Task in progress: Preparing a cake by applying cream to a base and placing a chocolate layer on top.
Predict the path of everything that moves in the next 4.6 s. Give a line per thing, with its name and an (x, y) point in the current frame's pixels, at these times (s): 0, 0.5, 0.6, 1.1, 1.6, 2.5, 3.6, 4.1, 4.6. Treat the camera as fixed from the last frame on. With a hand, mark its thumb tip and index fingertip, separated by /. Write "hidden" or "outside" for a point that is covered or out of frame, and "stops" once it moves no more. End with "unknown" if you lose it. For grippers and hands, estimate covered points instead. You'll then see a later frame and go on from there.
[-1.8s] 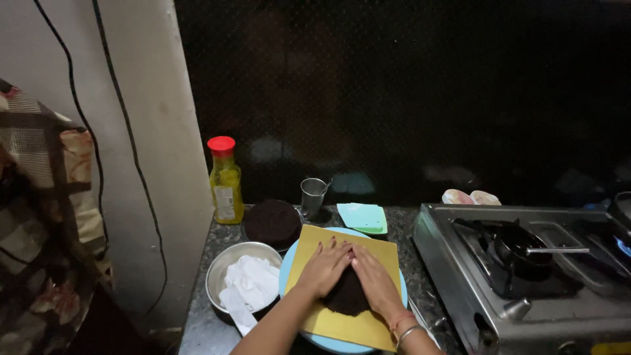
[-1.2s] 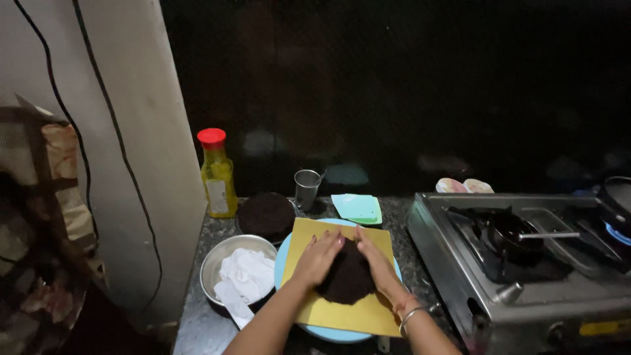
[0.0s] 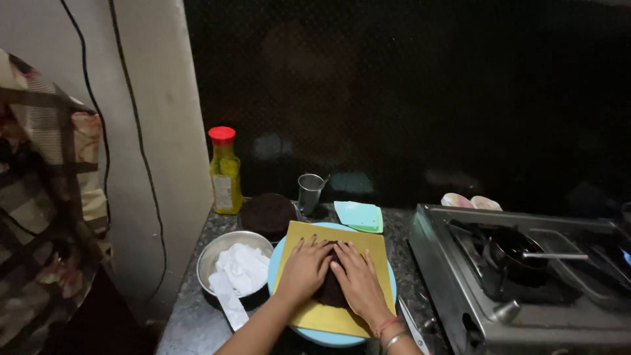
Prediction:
steel tumbler: (310, 192) (310, 192) (310, 192) (310, 192) (310, 192) (318, 191) (326, 270) (322, 276) (317, 271)
metal spoon: (325, 180) (325, 180) (325, 180) (325, 180) (325, 180) (343, 180) (345, 271) (345, 271) (352, 275)
left hand: (329, 258)/(331, 245) (321, 245)/(328, 232) (323, 244)/(326, 230) (314, 244)/(325, 225) (304, 209)/(306, 209) (322, 218)/(297, 181) (326, 299)/(313, 248) (325, 301)/(312, 251) (316, 301)/(307, 252)
right hand: (335, 266)/(336, 246) (338, 253)/(335, 249) (333, 252)/(332, 247) (337, 247)/(335, 241) (318, 216)/(317, 200) (331, 198)/(334, 190) (345, 273)/(342, 271) (353, 267)/(350, 265) (362, 266)/(354, 268)

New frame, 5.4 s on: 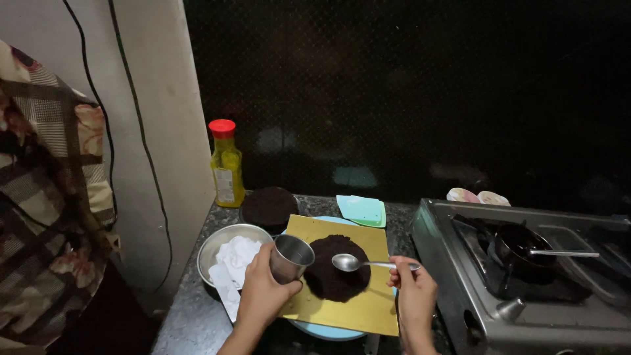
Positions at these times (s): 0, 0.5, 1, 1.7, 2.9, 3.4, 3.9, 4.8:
steel tumbler: (291, 258) (289, 258) (292, 256) (312, 251) (293, 250) (295, 250) (309, 247) (293, 247)
metal spoon: (373, 263) (360, 255) (355, 244) (342, 251) (353, 241) (356, 228) (342, 242) (355, 237)
left hand: (297, 286)/(276, 242) (297, 283)/(275, 245) (297, 284)/(278, 241) (309, 280)/(302, 230) (300, 278)/(282, 232) (301, 279)/(282, 232) (307, 277)/(298, 228) (297, 276)/(282, 229)
right hand: (401, 259)/(391, 259) (382, 252)/(377, 251) (381, 234)/(371, 236) (353, 240)/(344, 245) (373, 232)/(368, 235) (381, 221)/(373, 222) (359, 232)/(351, 236) (377, 226)/(370, 230)

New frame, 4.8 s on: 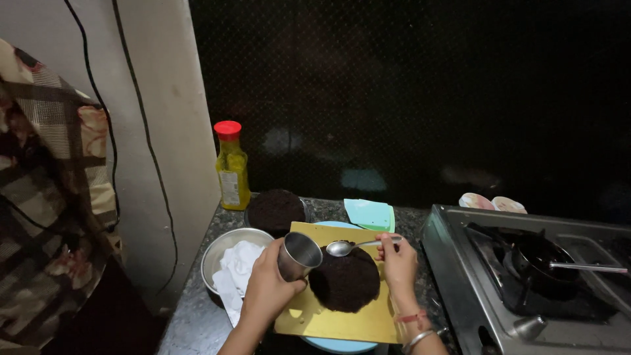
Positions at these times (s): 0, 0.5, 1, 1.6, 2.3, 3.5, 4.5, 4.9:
steel tumbler: (298, 256) (299, 256) (318, 259) (306, 263) (295, 257) (314, 267) (299, 258) (313, 264)
metal spoon: (362, 245) (363, 234) (347, 253) (380, 250) (350, 243) (378, 244) (355, 236) (341, 253)
left hand: (302, 287)/(286, 237) (303, 285)/(288, 239) (316, 290)/(307, 238) (307, 294)/(291, 243) (301, 286)/(283, 237) (314, 297)/(300, 247) (303, 286)/(288, 240) (313, 295)/(300, 246)
right hand: (385, 234)/(378, 238) (380, 226)/(376, 228) (357, 242)/(349, 246) (405, 242)/(397, 244) (369, 231)/(365, 234) (407, 236)/(398, 237) (374, 227)/(369, 231) (352, 238)/(345, 244)

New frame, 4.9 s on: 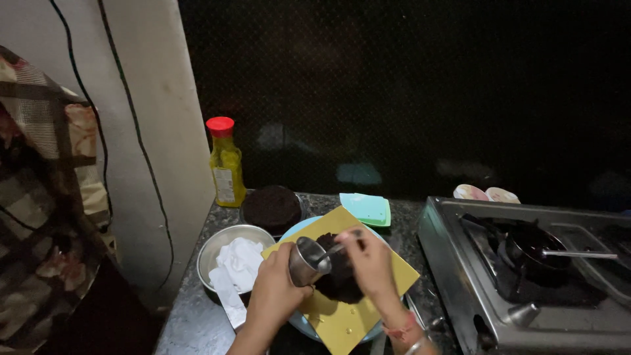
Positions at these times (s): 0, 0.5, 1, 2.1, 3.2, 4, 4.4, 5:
steel tumbler: (308, 260) (306, 260) (285, 248) (297, 256) (295, 253) (301, 250) (312, 245) (299, 253)
metal spoon: (335, 248) (361, 235) (356, 237) (358, 224) (363, 237) (351, 226) (346, 240) (366, 244)
left hand: (308, 291)/(294, 243) (309, 290)/(291, 243) (296, 275)/(272, 236) (304, 283)/(286, 239) (304, 281)/(285, 243) (307, 278)/(290, 237) (313, 275)/(300, 229) (306, 281)/(287, 241)
right hand: (345, 234)/(339, 239) (390, 224)/(381, 227) (378, 226)/(371, 230) (386, 213)/(376, 216) (386, 227)/(379, 232) (378, 214)/(369, 217) (364, 227)/(356, 231) (390, 233)/(382, 237)

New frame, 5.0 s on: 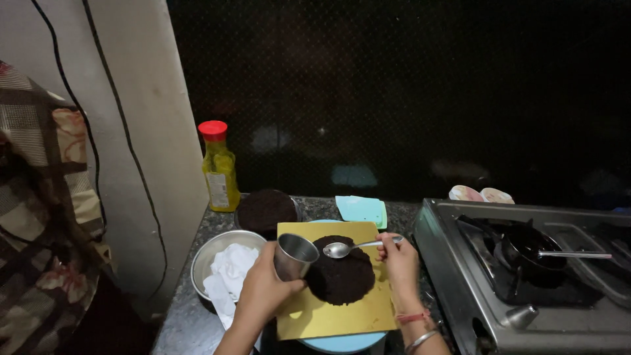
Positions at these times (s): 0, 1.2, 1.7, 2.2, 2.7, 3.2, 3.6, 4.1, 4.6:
steel tumbler: (294, 256) (305, 247) (297, 249) (288, 251) (284, 249) (308, 244) (289, 249) (275, 246) (275, 247)
metal spoon: (361, 246) (342, 236) (354, 232) (358, 241) (343, 232) (332, 240) (356, 234) (354, 243) (336, 240)
left hand: (301, 285)/(282, 244) (306, 281)/(292, 230) (300, 279)/(285, 236) (297, 279)/(277, 239) (293, 277)/(271, 240) (307, 274)/(293, 227) (295, 276)/(277, 237) (287, 273)/(259, 237) (288, 275)/(260, 242)
right hand: (385, 234)/(377, 238) (366, 220)/(358, 225) (384, 221)/(375, 224) (382, 232)/(374, 233) (363, 222)/(358, 226) (338, 229)/(331, 233) (388, 222)/(379, 225) (378, 231)/(370, 236) (357, 226)/(351, 231)

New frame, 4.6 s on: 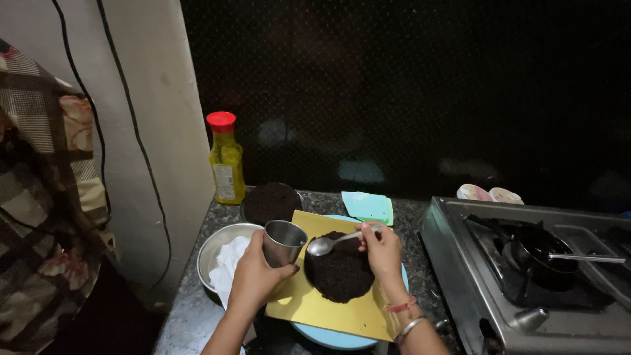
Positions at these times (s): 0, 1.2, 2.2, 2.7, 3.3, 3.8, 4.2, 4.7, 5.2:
steel tumbler: (283, 243) (291, 246) (285, 246) (288, 249) (317, 244) (295, 249) (284, 239) (288, 245) (314, 244)
metal spoon: (343, 238) (361, 235) (339, 241) (343, 238) (341, 241) (364, 242) (353, 245) (351, 232) (336, 241)
left hand: (294, 271)/(268, 237) (299, 273)/(281, 232) (296, 272)/(271, 238) (298, 277)/(275, 244) (314, 274)/(305, 228) (302, 278)/(284, 237) (297, 265)/(268, 228) (298, 273)/(277, 241) (311, 275)/(299, 226)
right hand: (365, 224)/(358, 229) (390, 224)/(381, 227) (359, 228)/(354, 231) (363, 226)/(357, 228) (350, 228)/(342, 235) (391, 231)/(382, 235) (376, 233)/(369, 236) (369, 223)/(364, 224) (342, 230)/(334, 236)

